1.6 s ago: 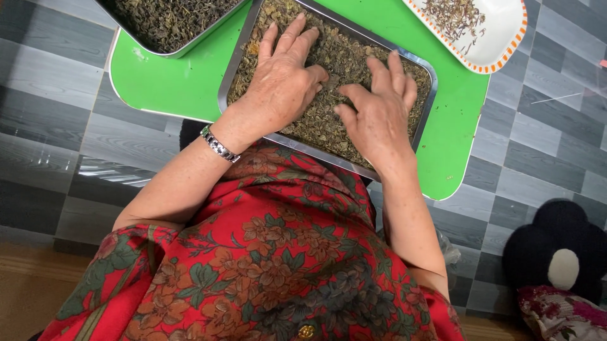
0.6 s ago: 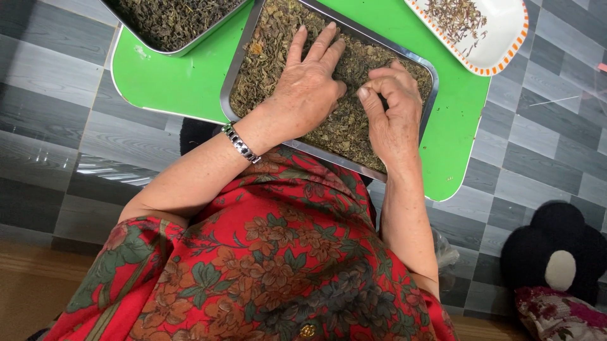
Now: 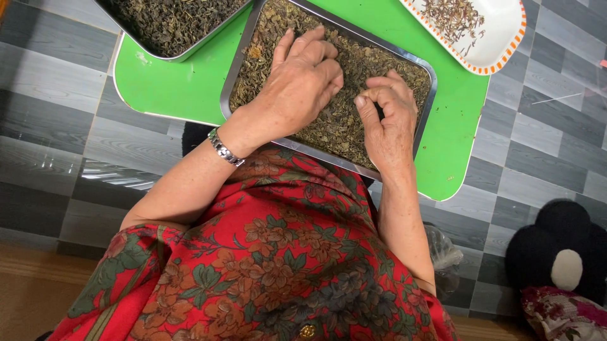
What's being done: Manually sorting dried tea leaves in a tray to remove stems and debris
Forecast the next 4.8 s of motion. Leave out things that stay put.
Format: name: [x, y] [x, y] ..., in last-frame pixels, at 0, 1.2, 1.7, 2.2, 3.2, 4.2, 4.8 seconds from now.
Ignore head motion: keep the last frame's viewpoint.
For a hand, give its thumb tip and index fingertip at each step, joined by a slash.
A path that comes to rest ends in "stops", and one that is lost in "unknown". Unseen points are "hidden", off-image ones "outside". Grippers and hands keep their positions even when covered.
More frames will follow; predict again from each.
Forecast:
left hand: [338, 83]/[333, 85] [241, 28]/[229, 5] [278, 70]/[289, 52] [318, 100]/[317, 81] [324, 104]/[325, 96] [301, 99]/[323, 74] [300, 100]/[324, 72]
right hand: [359, 98]/[361, 100] [341, 111]/[343, 107] [340, 114]/[343, 109] [341, 111]/[348, 98] [351, 108]/[349, 99] [358, 100]/[340, 102] [349, 104]/[335, 86]

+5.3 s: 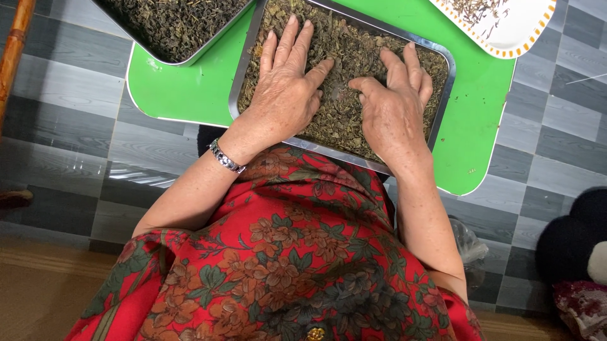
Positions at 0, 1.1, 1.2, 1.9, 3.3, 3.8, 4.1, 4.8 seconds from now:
left hand: [309, 93]/[332, 58] [303, 83]/[330, 60] [302, 83]/[329, 59] [305, 83]/[330, 60] [318, 91]/[320, 101] [320, 96]/[337, 103] [309, 89]/[332, 82] [338, 101]/[344, 102]
right hand: [366, 95]/[352, 85] [356, 103]/[343, 95] [362, 94]/[355, 95] [346, 94]/[348, 90] [360, 110]/[338, 106] [351, 112]/[336, 112] [380, 110]/[365, 102] [389, 115]/[376, 104]

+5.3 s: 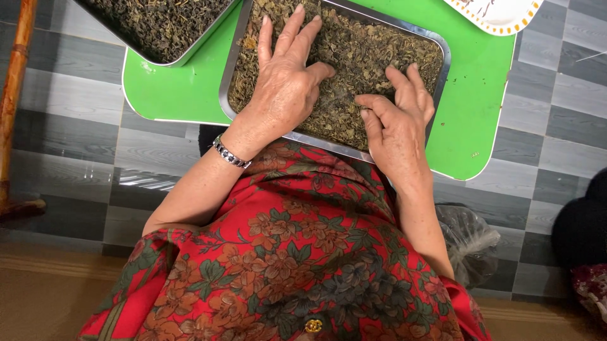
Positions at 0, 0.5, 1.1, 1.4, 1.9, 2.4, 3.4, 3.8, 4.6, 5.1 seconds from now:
deep metal tin of dark tea leaves: [159, 17] [159, 17] [159, 17] [159, 17] [159, 17] [173, 9] outside stops
left hand: [310, 76]/[330, 72] [317, 82]/[329, 81] [319, 75]/[335, 81] [331, 77]/[341, 74] [322, 71]/[331, 68] [198, 40]/[201, 14] [339, 83]/[352, 70] [340, 70]/[368, 56] [360, 56]/[357, 68] [369, 61]/[379, 49]
right hand: [367, 110]/[359, 100] [378, 114]/[385, 101] [394, 107]/[399, 96] [400, 94]/[405, 81] [401, 98]/[408, 86] [432, 80]/[444, 60] [427, 59]/[437, 46] [422, 68]/[433, 44] [438, 74]/[441, 61] [440, 74]/[443, 63]

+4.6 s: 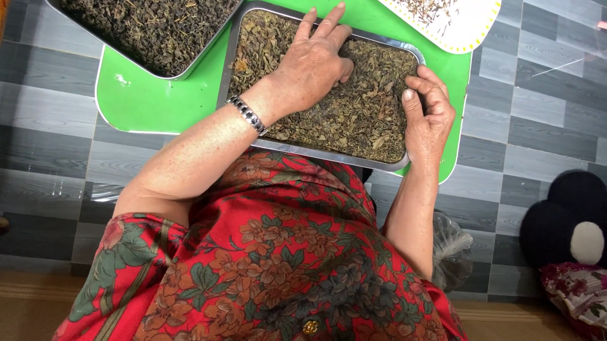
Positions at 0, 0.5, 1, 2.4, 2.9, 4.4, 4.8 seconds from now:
small dried tea leaf piece: hidden [349, 78] [347, 80] [365, 111] [356, 112] hidden hidden
left hand: [339, 74]/[336, 85] [346, 79]/[354, 69] [338, 86]/[347, 75] [355, 121]/[364, 108] [349, 112]/[354, 104] [326, 102]/[340, 84] [309, 104]/[312, 105]
right hand: [406, 90]/[409, 79] [408, 91]/[410, 81] [407, 92]/[407, 83] [373, 106]/[367, 115] [365, 109]/[361, 112] [369, 120]/[375, 108] [371, 109]/[372, 101]

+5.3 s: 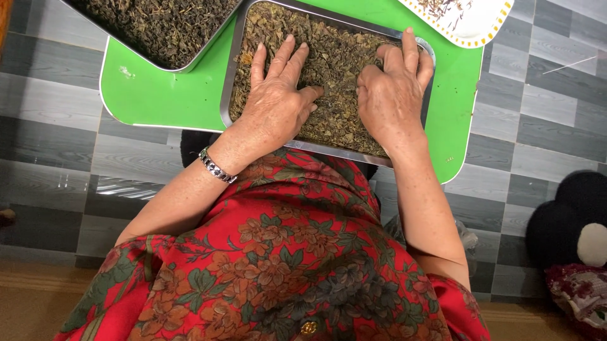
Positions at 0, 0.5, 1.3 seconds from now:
left hand: [310, 104]/[319, 92] [313, 107]/[316, 94] [314, 90]/[314, 94]
right hand: [365, 87]/[365, 86] [352, 110]/[345, 111] [399, 105]/[398, 92]

